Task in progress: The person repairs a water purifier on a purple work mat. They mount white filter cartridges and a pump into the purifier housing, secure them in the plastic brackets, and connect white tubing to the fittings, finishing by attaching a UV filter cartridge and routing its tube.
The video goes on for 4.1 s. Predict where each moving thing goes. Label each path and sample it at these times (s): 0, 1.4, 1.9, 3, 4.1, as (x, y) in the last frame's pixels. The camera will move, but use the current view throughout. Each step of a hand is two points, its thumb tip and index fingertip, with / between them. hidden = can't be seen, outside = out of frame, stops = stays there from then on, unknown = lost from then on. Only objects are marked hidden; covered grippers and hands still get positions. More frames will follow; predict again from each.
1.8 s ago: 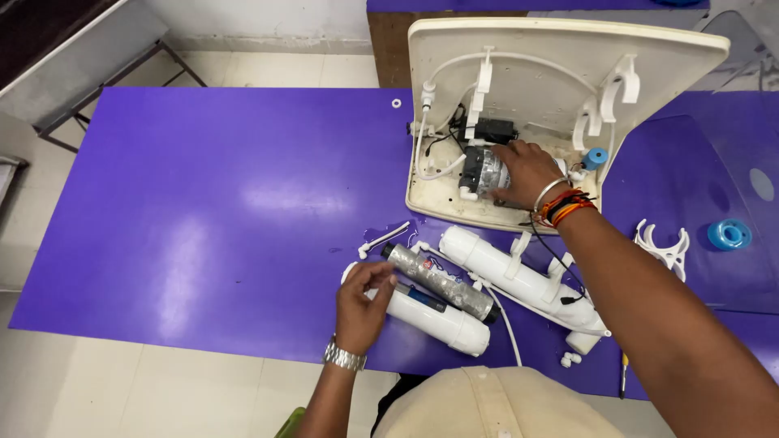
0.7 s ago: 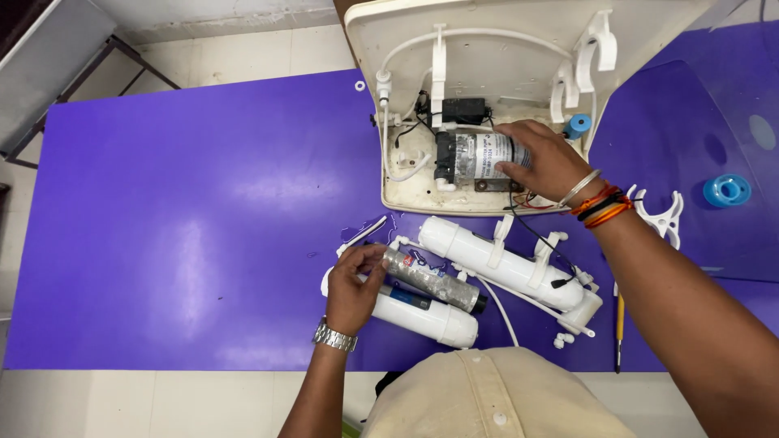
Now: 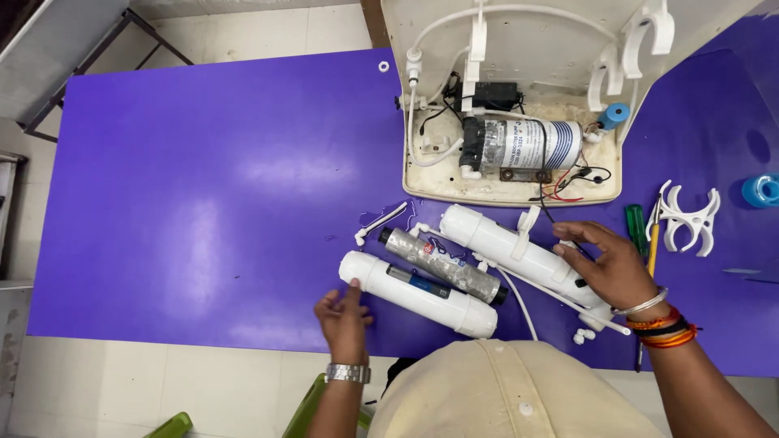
white filter cartridge with blue label: (417, 294) (588, 219) (570, 157) (609, 139) (513, 113)
left hand: (354, 282)/(335, 291) (467, 191)/(479, 192) (472, 157)/(461, 137) (490, 177)/(484, 172) (453, 127)/(435, 99)
right hand: (556, 251)/(554, 225) (684, 232)/(674, 210) (650, 178)/(672, 126) (633, 149)/(647, 114) (580, 148)/(681, 38)

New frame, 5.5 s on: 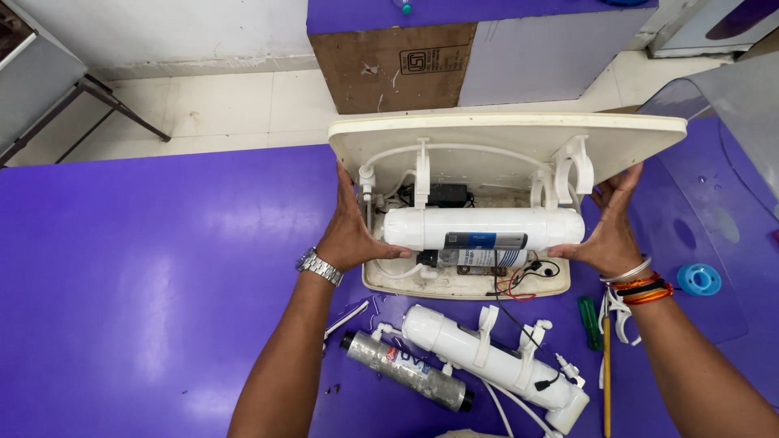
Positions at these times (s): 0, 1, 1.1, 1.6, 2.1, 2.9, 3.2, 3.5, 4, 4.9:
white filter cartridge with blue label: (483, 229) (480, 227) (480, 225) (480, 223) (482, 234) (475, 233) (472, 239) (468, 245) (454, 263) (469, 241)
right hand: (546, 254)/(642, 157) (547, 249)/(639, 165) (545, 247)/(638, 167) (554, 219)/(643, 159) (566, 225)/(635, 159) (574, 224)/(632, 163) (564, 267)/(632, 167) (555, 300)/(618, 179) (493, 319)/(518, 255) (441, 239)/(424, 240)

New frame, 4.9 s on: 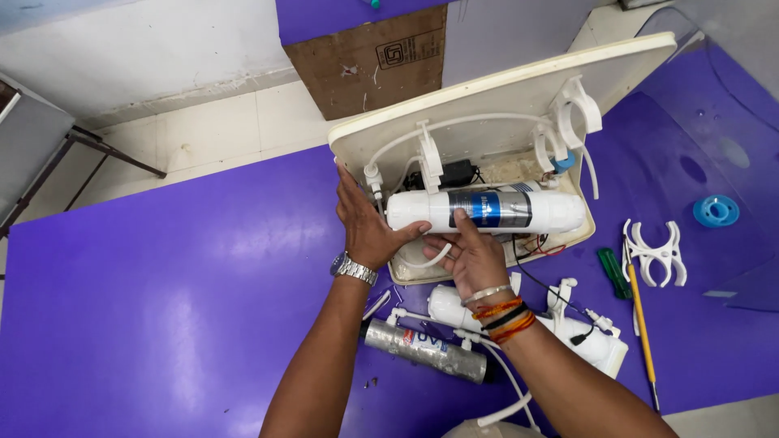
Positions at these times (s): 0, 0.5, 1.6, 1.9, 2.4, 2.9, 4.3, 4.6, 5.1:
white filter cartridge with blue label: (486, 211) (483, 206) (479, 195) (483, 193) (485, 189) (484, 189) (504, 162) (507, 159) (498, 159)
left hand: (427, 228)/(333, 166) (447, 88)/(402, 64) (464, 149)/(404, 128) (460, 149)/(402, 134) (456, 161)/(404, 140) (457, 155)/(400, 137) (595, 36)/(549, 57) (596, 37)/(551, 57) (596, 46)/(554, 64)
right hand: (458, 213)/(441, 219) (455, 207)/(442, 218) (441, 200)/(442, 205) (454, 200)/(451, 211) (453, 187)/(450, 200) (444, 214)/(450, 210) (600, 144)/(625, 91) (603, 137)/(631, 83) (619, 122)/(609, 84)

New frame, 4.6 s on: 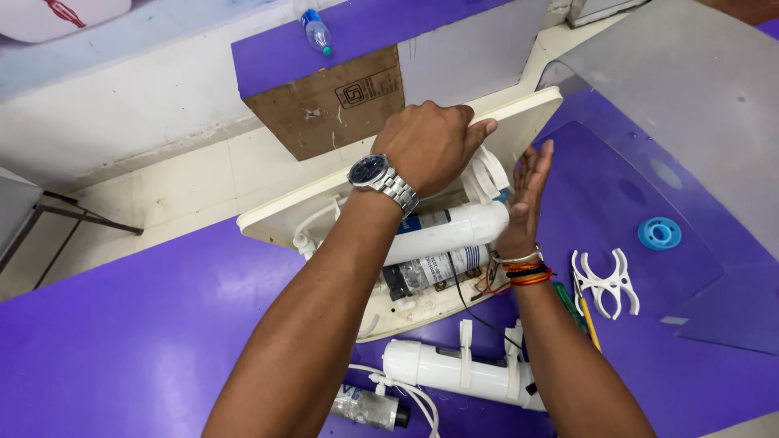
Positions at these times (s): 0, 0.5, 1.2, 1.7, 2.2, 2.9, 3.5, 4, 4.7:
white filter cartridge with blue label: (432, 235) (428, 230) (416, 247) stops
short white tube with elbow fitting: hidden hidden hidden hidden (540, 351) (576, 365) (635, 390) (616, 376) (615, 372)
left hand: (492, 120)/(461, 132) (495, 128)/(465, 139) (503, 125)/(468, 134) (487, 164)/(450, 113) (366, 436)/(346, 415) outside outside outside outside/(480, 384)
right hand: (522, 208)/(553, 142) (542, 185)/(536, 139) (621, 327)/(595, 293) (606, 392)/(604, 363) (536, 342)/(520, 327) (573, 378)/(565, 366) (619, 392)/(611, 380) (607, 389)/(593, 375) (543, 431)/(546, 384)

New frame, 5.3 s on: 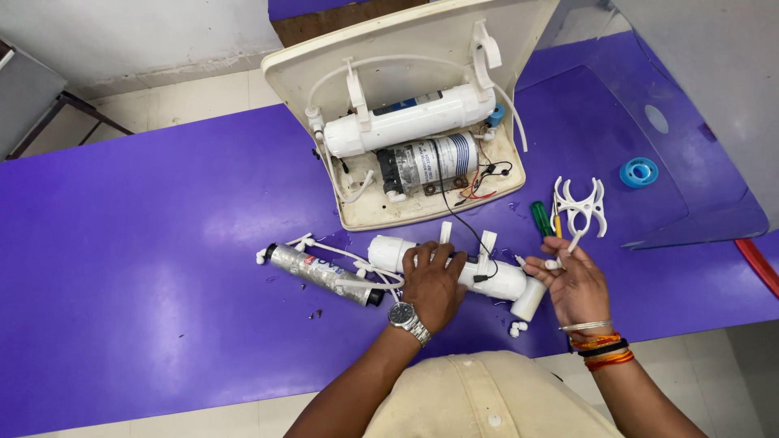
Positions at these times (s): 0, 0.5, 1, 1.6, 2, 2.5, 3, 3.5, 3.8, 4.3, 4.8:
short white tube with elbow fitting: (567, 248) (497, 230) (509, 89) (508, 97) (508, 111) (508, 111) (508, 104) stops
left hand: (461, 289)/(464, 254) (483, 223)/(487, 213) (456, 122)/(449, 83) (452, 128)/(449, 81) (449, 128)/(443, 78) (429, 141)/(438, 79) (410, 122)/(436, 79) stops
right hand: (565, 250)/(550, 243) (499, 240)/(494, 218) (514, 91)/(509, 83) (508, 98)/(508, 93) (506, 94)/(501, 95) (509, 93)/(505, 97) (504, 85)/(503, 87) (500, 87)/(502, 91) (499, 86)/(501, 85) (497, 90)/(497, 93) (541, 184)/(534, 183)

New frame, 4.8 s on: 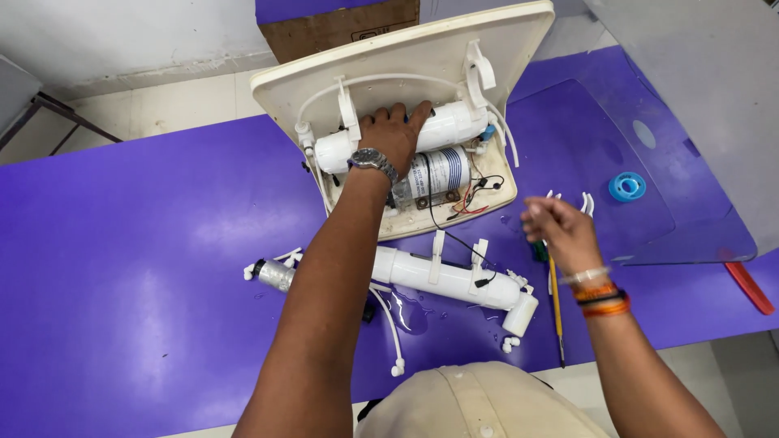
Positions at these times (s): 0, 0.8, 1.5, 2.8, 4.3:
long yellow-handled tool: (555, 294) (570, 281) (604, 278) (583, 298) (583, 298)
white plastic double clamp: (584, 204) (584, 204) (584, 204) (558, 222) (570, 228)
white plastic double clamp: hidden (562, 220) (562, 220) (532, 219) (555, 254)
left hand: (400, 141)/(426, 99) (396, 147)/(426, 96) (396, 145)/(424, 95) (397, 169)/(396, 119) (336, 225)/(331, 188)
right hand: (534, 207)/(526, 204) (571, 306)/(578, 304) (588, 296)/(611, 287) (540, 234)/(539, 235) (463, 311)/(483, 256)

